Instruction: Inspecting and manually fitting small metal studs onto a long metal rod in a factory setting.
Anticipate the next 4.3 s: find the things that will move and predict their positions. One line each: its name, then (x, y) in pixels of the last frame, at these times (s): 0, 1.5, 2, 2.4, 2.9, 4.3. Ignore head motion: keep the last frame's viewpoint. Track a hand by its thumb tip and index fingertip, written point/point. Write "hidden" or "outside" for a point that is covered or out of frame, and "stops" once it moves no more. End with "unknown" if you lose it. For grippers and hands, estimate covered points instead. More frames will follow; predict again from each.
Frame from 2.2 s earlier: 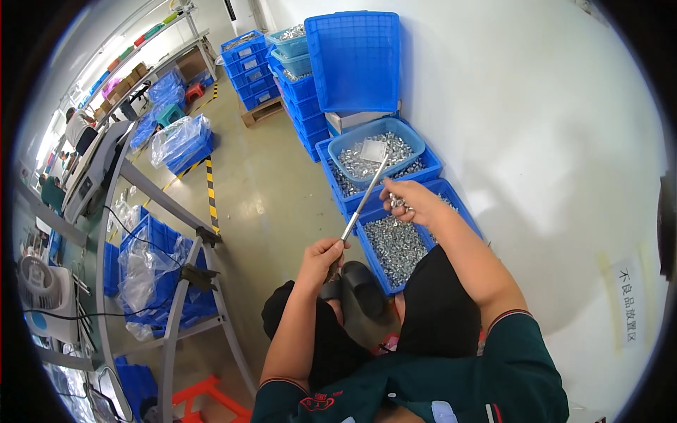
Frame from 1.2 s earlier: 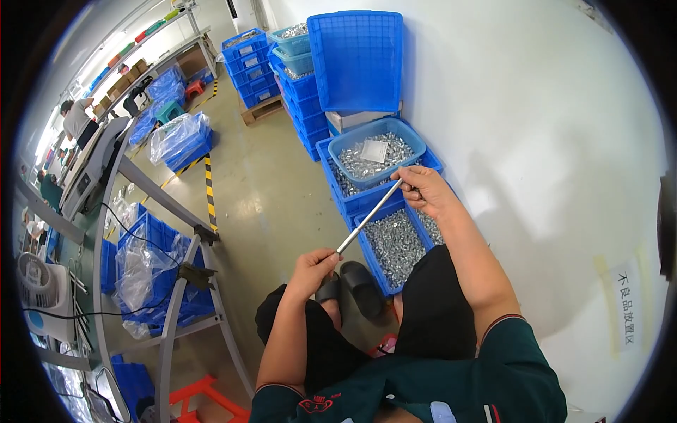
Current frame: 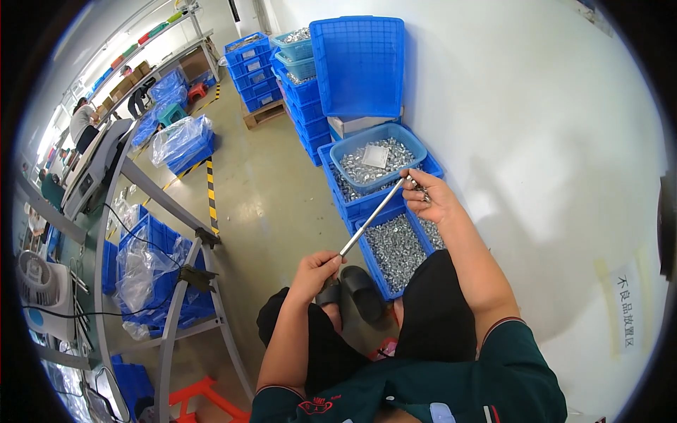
handful of small metal studs: (420, 190) (398, 223) (415, 197) (417, 195) (412, 199) (419, 188)
right hand: (412, 171)/(405, 175) (379, 203)/(372, 210) (402, 180)/(397, 187) (410, 167)/(398, 175) (401, 172)/(388, 179) (413, 168)/(407, 180)

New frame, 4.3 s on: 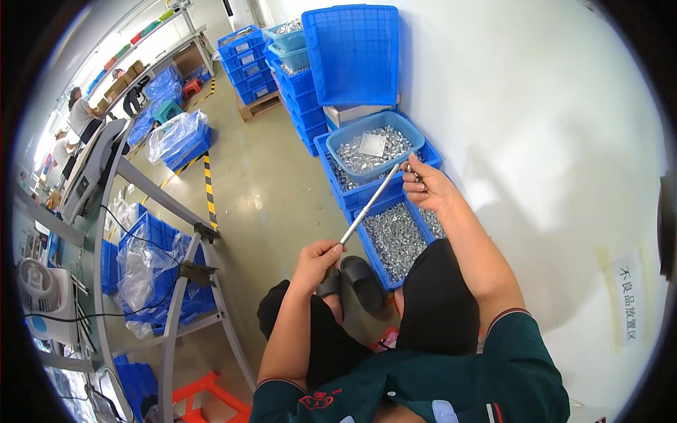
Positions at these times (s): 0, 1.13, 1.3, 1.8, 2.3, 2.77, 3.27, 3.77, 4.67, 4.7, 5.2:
handful of small metal studs: (417, 177) (397, 202) (407, 187) (417, 177) (417, 183) (414, 187) (406, 198) (409, 187) (391, 214) (390, 215) (407, 194)
right hand: (411, 156)/(405, 168) (379, 186)/(377, 193) (396, 173)/(388, 176) (411, 155)/(403, 162) (405, 160)/(399, 164) (396, 167)/(397, 170) (389, 191)/(379, 188) (400, 171)/(392, 173) (371, 201)/(366, 202) (371, 205)/(364, 205) (400, 176)/(395, 183)

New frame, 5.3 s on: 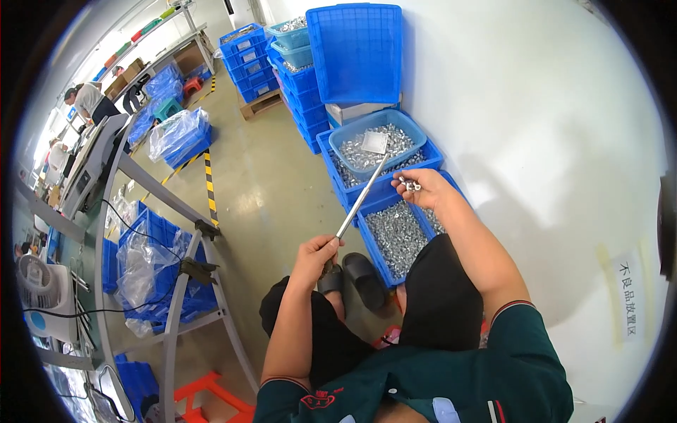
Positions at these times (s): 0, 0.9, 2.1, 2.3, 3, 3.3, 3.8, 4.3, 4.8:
right hand: (402, 172)/(396, 177) (403, 161)/(400, 168) (405, 158)/(400, 168) (408, 152)/(402, 165) (400, 163)/(399, 177) (400, 162)/(398, 174) (407, 156)/(397, 164) (407, 152)/(393, 163) (403, 151)/(383, 159)

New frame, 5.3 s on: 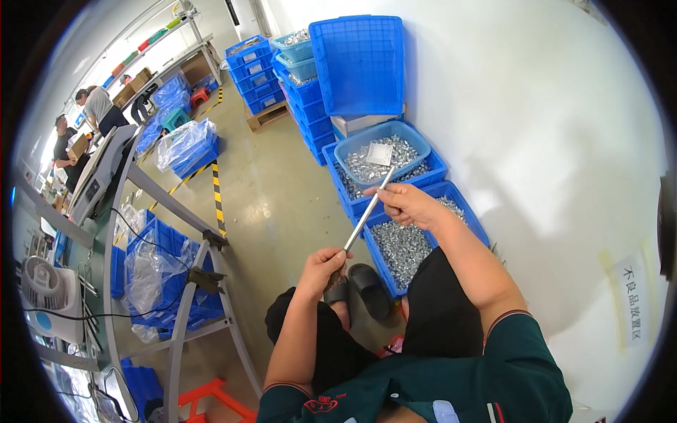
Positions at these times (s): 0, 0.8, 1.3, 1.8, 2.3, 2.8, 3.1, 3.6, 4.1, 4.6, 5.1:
long metal rod: (366, 215) (369, 221) (371, 222) (370, 229) (364, 218) (368, 222) (368, 223) (368, 226) (359, 218) (364, 217) (369, 221)
handful of small metal studs: (400, 211) (417, 191) (420, 186) (418, 195) (411, 201) (417, 185) (415, 191) (415, 192) (405, 202) (410, 191) (414, 185)
right hand: (384, 192)/(376, 198) (408, 171)/(402, 183) (413, 167)/(408, 176) (404, 176)/(401, 187) (396, 187)/(389, 191) (410, 170)/(404, 177) (403, 175)/(398, 181) (402, 178)/(403, 185) (398, 193)/(391, 190) (405, 179)/(400, 180) (409, 169)/(403, 174)

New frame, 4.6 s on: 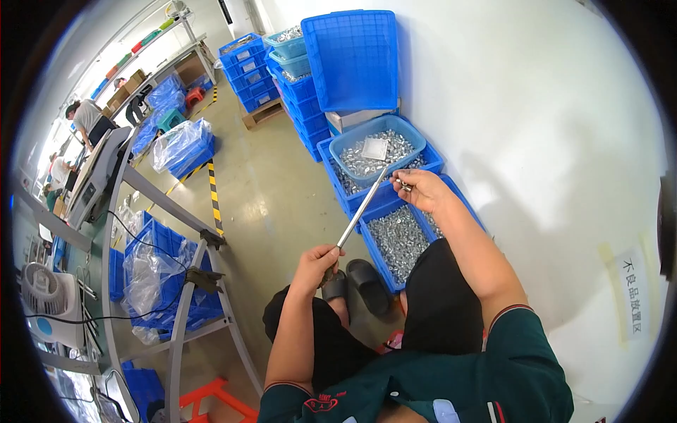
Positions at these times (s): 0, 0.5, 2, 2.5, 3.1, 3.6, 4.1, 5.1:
handful of small metal studs: (405, 185) (408, 180) (411, 183) (396, 198) (407, 176) (402, 181) (401, 180) (404, 172)
right hand: (399, 173)/(394, 175) (403, 164)/(398, 168) (401, 162)/(396, 175) (386, 187)/(377, 185) (405, 159)/(400, 174) (396, 172)/(395, 178) (394, 170)/(396, 180) (406, 166)/(399, 160)

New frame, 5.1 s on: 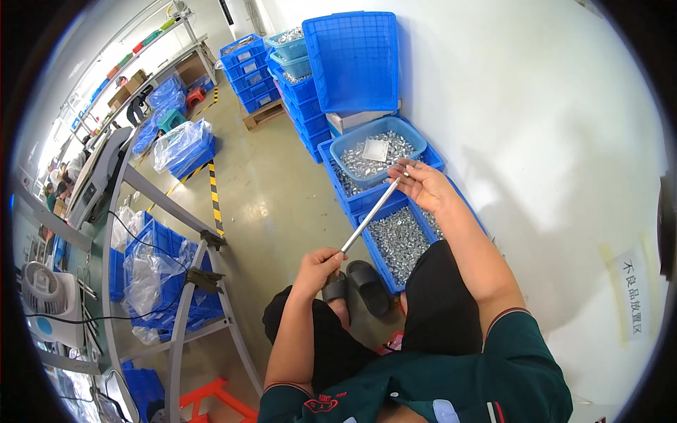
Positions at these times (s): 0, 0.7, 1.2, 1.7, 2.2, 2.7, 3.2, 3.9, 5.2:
long metal rod: (366, 221) (367, 222) (364, 217) (362, 222) (380, 214) (420, 213) (413, 241) (380, 225) (381, 222)
handful of small metal studs: (405, 173) (400, 177) (396, 173) (390, 179) hidden hidden hidden hidden hidden
left hand: (341, 254)/(346, 257) (343, 254)/(348, 258) (341, 253)/(347, 257) (341, 255)/(347, 260) (364, 246)/(368, 253) (410, 236)/(412, 243) (398, 260)/(398, 268) (366, 254)/(370, 262) (365, 254)/(369, 262)
right hand: (407, 168)/(400, 162) (402, 171)/(393, 164) (402, 171)/(392, 168) (392, 176)/(390, 178) (390, 219)/(385, 211) (417, 230)/(417, 229) (448, 224)/(444, 218) (398, 260)/(399, 249) (403, 233)/(398, 238)

